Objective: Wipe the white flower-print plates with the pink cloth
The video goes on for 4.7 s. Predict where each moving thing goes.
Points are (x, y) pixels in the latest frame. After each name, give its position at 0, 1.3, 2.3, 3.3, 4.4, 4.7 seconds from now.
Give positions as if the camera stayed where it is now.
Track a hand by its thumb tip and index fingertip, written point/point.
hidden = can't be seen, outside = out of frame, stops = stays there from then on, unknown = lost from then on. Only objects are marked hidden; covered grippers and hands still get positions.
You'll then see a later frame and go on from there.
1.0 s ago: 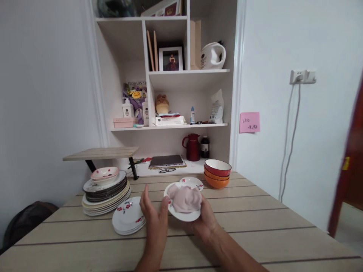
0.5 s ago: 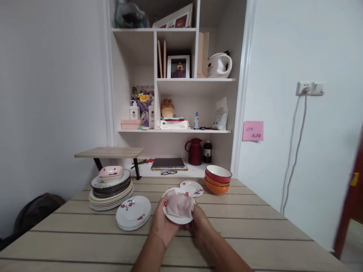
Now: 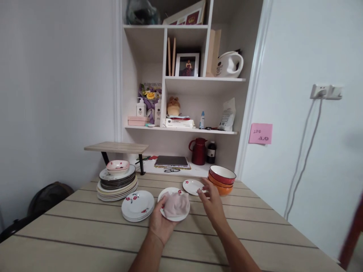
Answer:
white flower-print plate: (174, 204) (176, 205) (180, 210) (175, 206) (180, 211) (181, 212)
left hand: (168, 197)/(174, 191) (168, 195)/(182, 195) (175, 197)/(187, 197) (169, 196)/(182, 197) (172, 196)/(186, 199) (171, 197)/(186, 199)

